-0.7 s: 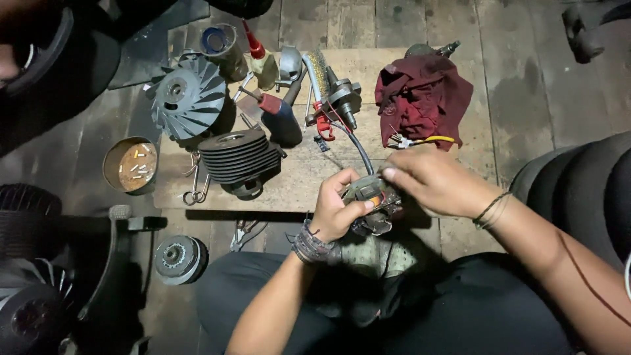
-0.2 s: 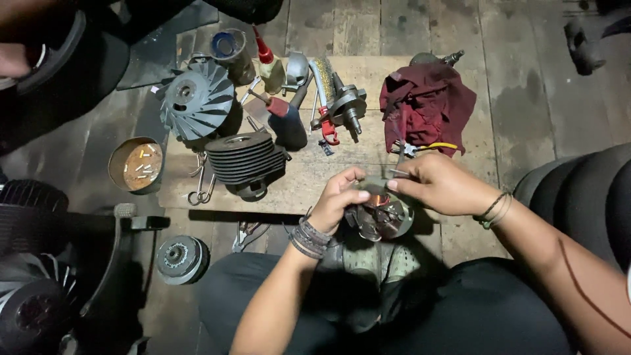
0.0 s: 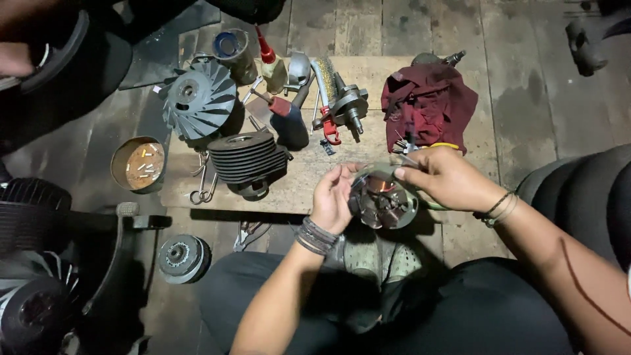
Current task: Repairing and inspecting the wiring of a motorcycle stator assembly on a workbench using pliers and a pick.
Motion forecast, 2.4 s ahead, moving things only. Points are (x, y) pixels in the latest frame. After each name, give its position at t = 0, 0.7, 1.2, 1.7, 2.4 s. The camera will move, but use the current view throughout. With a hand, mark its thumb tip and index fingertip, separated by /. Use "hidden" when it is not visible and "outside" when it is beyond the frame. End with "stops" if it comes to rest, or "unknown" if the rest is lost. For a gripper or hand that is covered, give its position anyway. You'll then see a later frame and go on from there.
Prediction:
round stator assembly with copper coils and wires: (383, 197) (364, 190) (380, 205) (379, 206) (386, 218)
thin grey metal pick: (409, 162) (457, 131) (422, 148) (436, 136) (429, 134)
left hand: (342, 167)/(363, 167) (337, 171)/(345, 173) (362, 180)/(361, 188) (368, 182)/(364, 193) (370, 184)/(365, 206)
right hand: (404, 174)/(411, 185) (433, 130)/(418, 161) (408, 152)/(418, 179) (416, 144)/(421, 171) (410, 144)/(426, 169)

